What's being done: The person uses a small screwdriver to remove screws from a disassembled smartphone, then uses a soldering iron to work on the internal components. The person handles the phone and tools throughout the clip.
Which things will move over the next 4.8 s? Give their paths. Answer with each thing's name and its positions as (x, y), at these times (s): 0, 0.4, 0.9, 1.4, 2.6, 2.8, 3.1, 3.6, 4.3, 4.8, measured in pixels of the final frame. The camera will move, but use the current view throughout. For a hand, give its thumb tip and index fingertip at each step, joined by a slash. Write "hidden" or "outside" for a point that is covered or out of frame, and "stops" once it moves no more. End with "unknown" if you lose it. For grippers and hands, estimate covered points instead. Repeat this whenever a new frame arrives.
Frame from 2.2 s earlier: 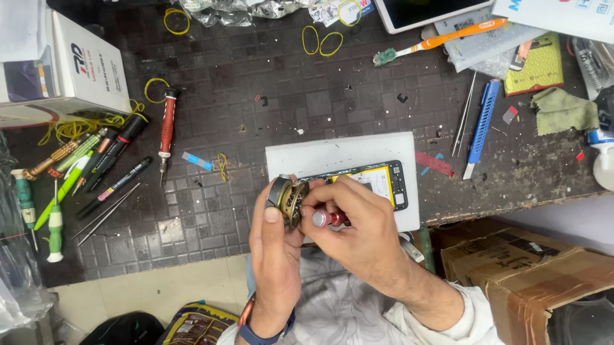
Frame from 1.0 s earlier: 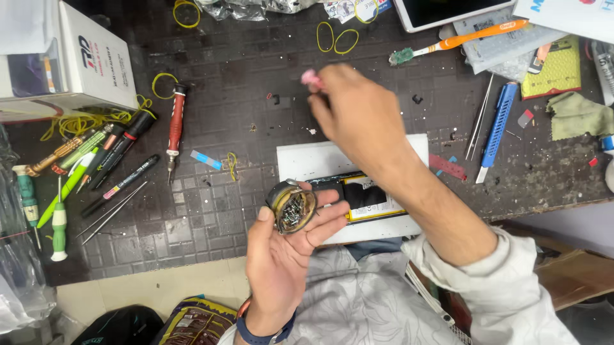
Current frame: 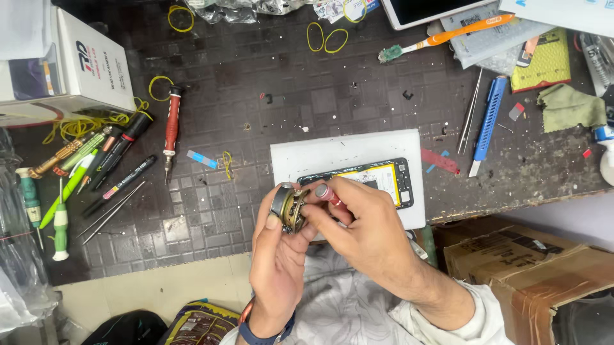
pink metal precision screwdriver: (332, 197) (341, 186) (306, 95) (344, 163) (316, 189) (318, 189) (317, 190) (328, 167) (346, 85) (351, 99)
round speaker magnet holding screws: (289, 208) (277, 209) (281, 207) (277, 202) (277, 203) (276, 203) (276, 204) (246, 192) (214, 80) (221, 83)
left hand: (270, 218)/(293, 182) (253, 215)/(288, 188) (253, 209)/(299, 190) (252, 205)/(297, 182) (255, 209)/(290, 180) (254, 209)/(289, 178) (256, 210)/(287, 179) (227, 198)/(252, 168) (234, 85)/(198, 65) (239, 90)/(203, 66)
right hand: (311, 209)/(331, 207) (316, 192)/(328, 191) (301, 100)/(310, 98) (323, 160)/(334, 153) (302, 197)/(305, 193) (304, 198)/(301, 193) (298, 201)/(309, 196) (311, 171)/(327, 175) (349, 99)/(341, 87) (341, 104)/(346, 92)

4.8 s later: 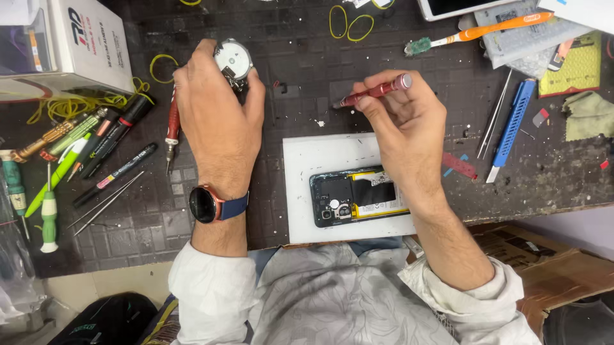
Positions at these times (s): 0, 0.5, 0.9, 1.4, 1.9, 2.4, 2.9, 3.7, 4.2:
pink metal precision screwdriver: (374, 92) (410, 126) (396, 186) (379, 182) (378, 185) (377, 186) (363, 204) hidden hidden
left hand: (252, 74)/(215, 44) (249, 75)/(204, 41) (260, 111)/(239, 94) (306, 201)/(304, 192) (307, 201)/(306, 191) (309, 202)/(309, 192) (312, 203)/(317, 191) stops
right hand: (364, 96)/(370, 84) (407, 127)/(440, 98) (375, 189)/(418, 166) (360, 187)/(398, 166) (358, 189)/(397, 170) (357, 190)/(395, 169) (344, 204)/(355, 189) (333, 226)/(346, 218) (347, 218)/(351, 204)

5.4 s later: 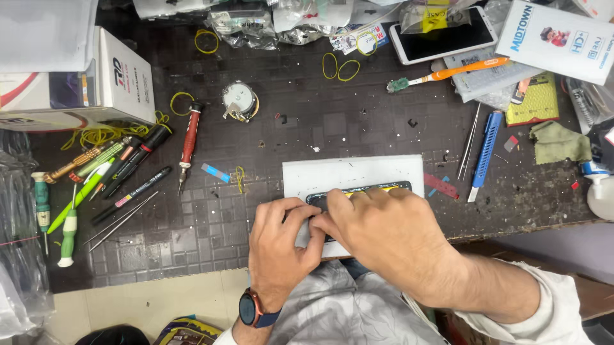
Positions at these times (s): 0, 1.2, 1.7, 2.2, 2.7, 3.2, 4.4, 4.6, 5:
pink metal precision screwdriver: hidden (327, 221) (232, 80) (250, 94) (343, 59) (352, 56) (386, 84) (393, 87) (367, 91)
yellow rubber band: (206, 41) (206, 41) (196, 38) (228, 54) (277, 97) stops
left hand: (315, 225)/(314, 211) (314, 220)/(311, 208) (311, 221)/(312, 210) (309, 219)/(309, 208) (310, 219)/(311, 208) (307, 215)/(312, 208) (309, 217)/(313, 208) (306, 214)/(310, 205) (309, 221)/(313, 211)
right hand: (326, 226)/(356, 215) (320, 216)/(318, 205) (234, 71)/(202, 54) (266, 98)/(239, 73) (300, 94)/(274, 74) (304, 86)/(287, 66) (321, 115)/(325, 105) (339, 113)/(333, 100) (359, 110)/(339, 83)

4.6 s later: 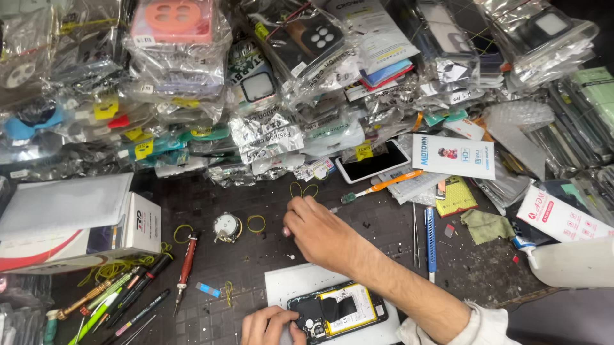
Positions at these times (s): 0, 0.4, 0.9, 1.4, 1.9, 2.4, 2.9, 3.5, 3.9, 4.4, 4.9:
pink metal precision screwdriver: (331, 212) (311, 219) (313, 203) (298, 221) (319, 215) (352, 246) (354, 262) (353, 272) (347, 276) stops
right hand: (298, 234)/(291, 227) (309, 231)/(291, 217) (311, 206)/(315, 191) (294, 227)/(296, 207) (320, 215)/(329, 185) (347, 258)/(363, 214) (345, 269)/(358, 229) (342, 289)/(361, 238) (340, 292)/(358, 240) stops

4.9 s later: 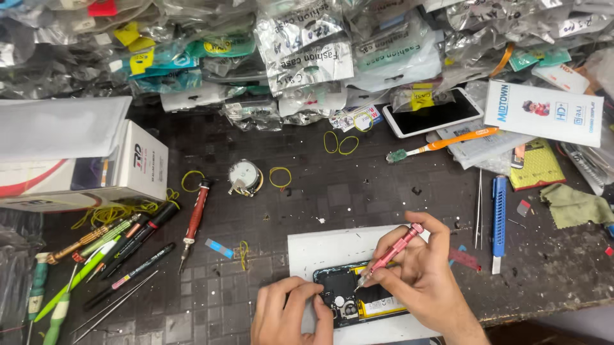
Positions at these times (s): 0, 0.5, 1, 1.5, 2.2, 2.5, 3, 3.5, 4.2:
pink metal precision screwdriver: (390, 255) (387, 260) (388, 257) (388, 256) (364, 260) (362, 255) (361, 258) (359, 260) hidden
left hand: (314, 301)/(318, 289) (320, 305)/(317, 291) (320, 308)/(317, 293) (321, 309)/(318, 293) (315, 316)/(309, 291) (313, 314)/(309, 288) (315, 314)/(310, 287) (314, 312)/(308, 287) (315, 309)/(305, 288)
right hand: (378, 272)/(406, 213) (373, 276)/(402, 225) (375, 274)/(402, 222) (374, 274)/(401, 223) (352, 276)/(377, 229) (346, 270)/(375, 229) (344, 270)/(371, 234) (345, 271)/(372, 235) (319, 319)/(299, 306)

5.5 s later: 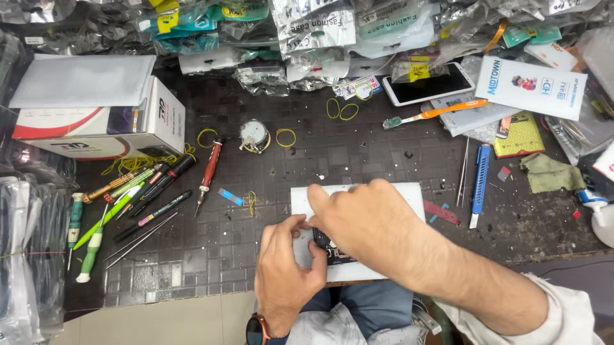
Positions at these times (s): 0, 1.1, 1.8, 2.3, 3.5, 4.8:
pink metal precision screwdriver: hidden hidden (335, 142) (327, 147) (381, 243) (349, 259)
right hand: (321, 225)/(335, 208) (309, 221)/(337, 209) (329, 149)/(342, 118) (321, 154)/(329, 125) (367, 254)/(399, 219) (345, 275)/(348, 243)

